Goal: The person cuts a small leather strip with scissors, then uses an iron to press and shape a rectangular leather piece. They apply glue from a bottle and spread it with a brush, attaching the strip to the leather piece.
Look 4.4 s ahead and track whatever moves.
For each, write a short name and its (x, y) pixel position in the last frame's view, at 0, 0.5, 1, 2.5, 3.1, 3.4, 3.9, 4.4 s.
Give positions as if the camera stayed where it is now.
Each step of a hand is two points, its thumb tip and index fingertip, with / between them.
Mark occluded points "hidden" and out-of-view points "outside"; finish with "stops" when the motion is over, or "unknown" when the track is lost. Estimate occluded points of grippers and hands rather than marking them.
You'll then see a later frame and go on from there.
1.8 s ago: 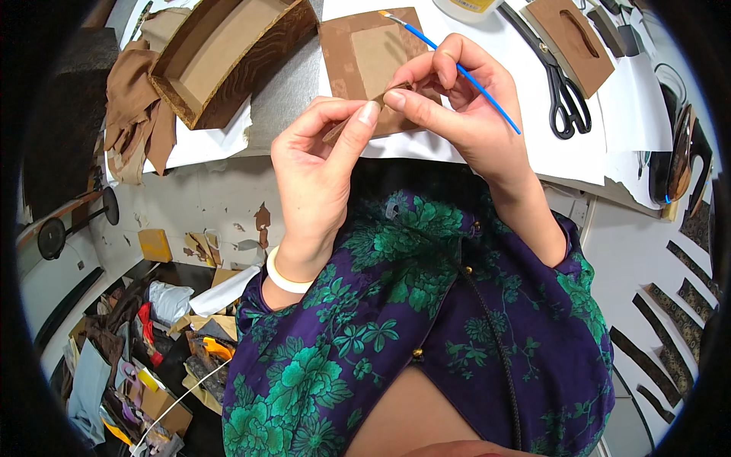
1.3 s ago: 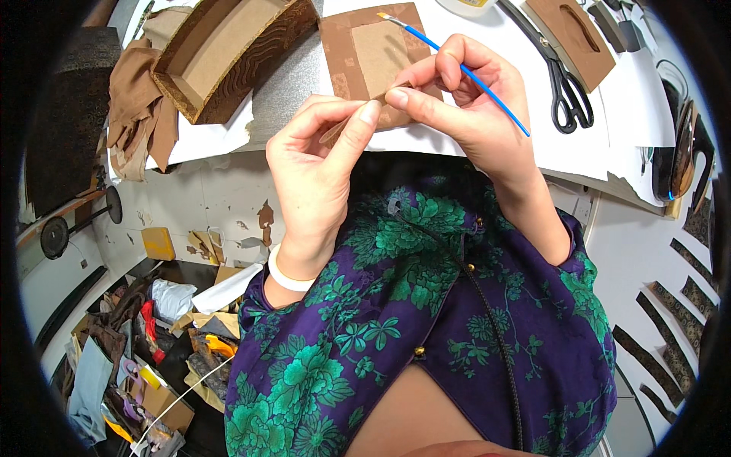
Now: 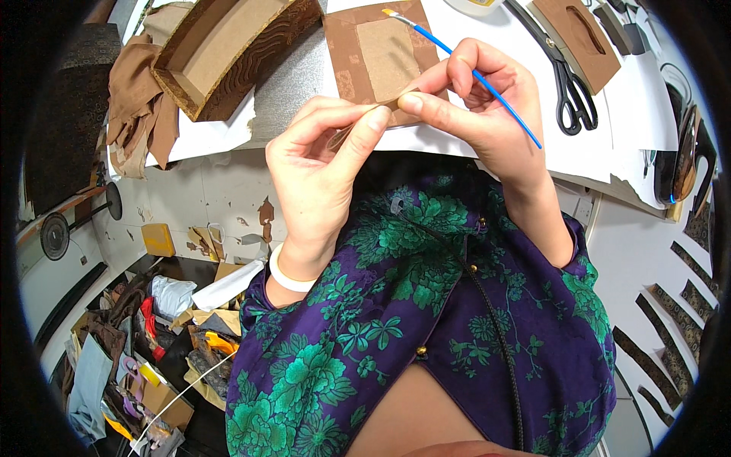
small brown leather strip: (382, 105) (382, 101) (380, 99) (367, 107) (360, 110) (365, 113) (360, 109) (366, 111)
blue paintbrush: (473, 72) (493, 64) (499, 61) (478, 69) (481, 66) (480, 71) (479, 67) (468, 68)
left hand: (381, 121)/(376, 107) (370, 122)/(366, 101) (367, 119)/(363, 102) (356, 122)/(362, 113) (358, 126)/(362, 106) (373, 125)/(365, 108) (357, 123)/(348, 104) (355, 130)/(349, 115)
right hand: (410, 105)/(465, 96) (425, 88)/(480, 85) (434, 81)/(489, 80) (402, 92)/(463, 90) (395, 88)/(469, 97) (394, 97)/(466, 109) (393, 96)/(465, 101) (382, 107)/(461, 106)

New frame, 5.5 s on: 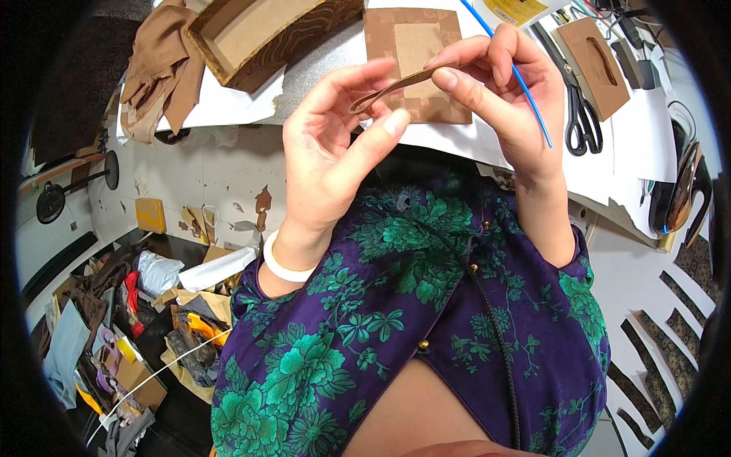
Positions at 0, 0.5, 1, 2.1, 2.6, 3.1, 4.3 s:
blue paintbrush: (507, 59) (494, 67) (501, 66) (488, 72) (496, 73) (507, 71) (508, 70)
left hand: (396, 108)/(392, 73) (387, 98)/(392, 91) (364, 92)/(382, 88) (389, 119)/(392, 101) (399, 116)/(395, 93) (396, 115)/(389, 94) (377, 97)/(390, 98)
right hand: (443, 78)/(500, 84) (422, 81)/(486, 91) (437, 73)/(497, 87) (418, 91)/(488, 95) (425, 97)/(495, 95) (433, 89)/(496, 92) (446, 53)/(493, 86)

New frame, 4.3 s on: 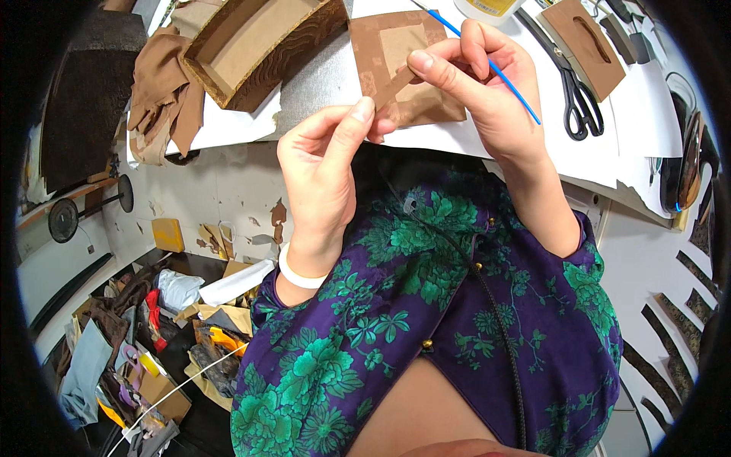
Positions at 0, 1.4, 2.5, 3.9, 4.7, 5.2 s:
small brown leather strip: (386, 93) (395, 87) (388, 90) (389, 83) (368, 78) (377, 57)
blue paintbrush: (488, 61) (472, 57) (479, 57) (592, 57) (677, 148) (629, 40)
glue bottle with yellow label: (490, 5) (490, 5) (490, 5) (490, 5) (630, 21) (511, 6)
rectangular brown leather piece with tan center: (403, 62) (403, 62) (403, 62) (403, 62) (358, 73) (402, 69)
left hand: (362, 106)/(375, 104) (384, 107)/(385, 95) (377, 109)/(378, 103) (360, 89)/(361, 85) (354, 83)/(353, 80) (367, 77)/(363, 63)
right hand: (423, 53)/(476, 79) (408, 71)/(470, 75) (407, 70)/(465, 79) (539, 36)/(566, 19) (638, 108)/(671, 76) (549, 21)/outside

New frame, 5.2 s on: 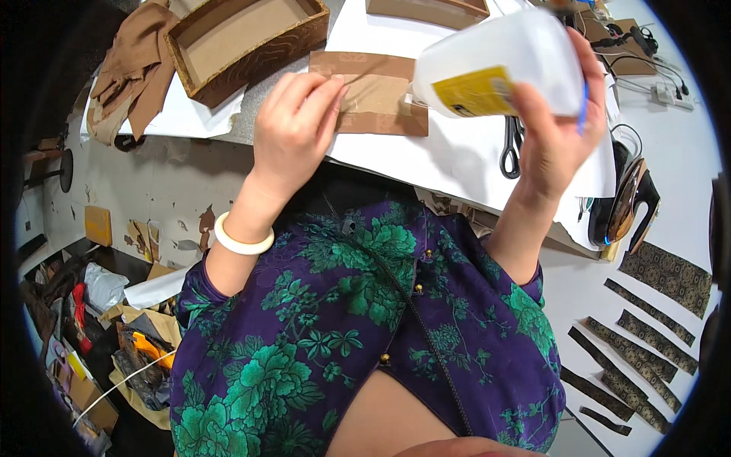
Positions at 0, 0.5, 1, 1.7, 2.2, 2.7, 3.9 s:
small brown leather strip: (353, 80) (373, 110) (374, 112) (369, 112) (372, 113) stops
blue paintbrush: (584, 105) (524, 114) (517, 112) (513, 109) (521, 115) (512, 119) (516, 110)
glue bottle with yellow label: (498, 71) (467, 59) (443, 62) (401, 70) (404, 71) (395, 74) (409, 62)
left hand: (339, 96)/(340, 83) (360, 152)/(366, 128) (363, 154)/(367, 130) (363, 149)/(363, 136) (363, 156)/(366, 129) (363, 154)/(367, 129) (367, 152)/(371, 127)
right hand: (519, 83)/(569, 37) (469, 93)/(500, 48) (471, 86)/(498, 47) (463, 100)/(501, 36) (471, 102)/(513, 39) (463, 98)/(506, 40) (470, 76)/(509, 35)

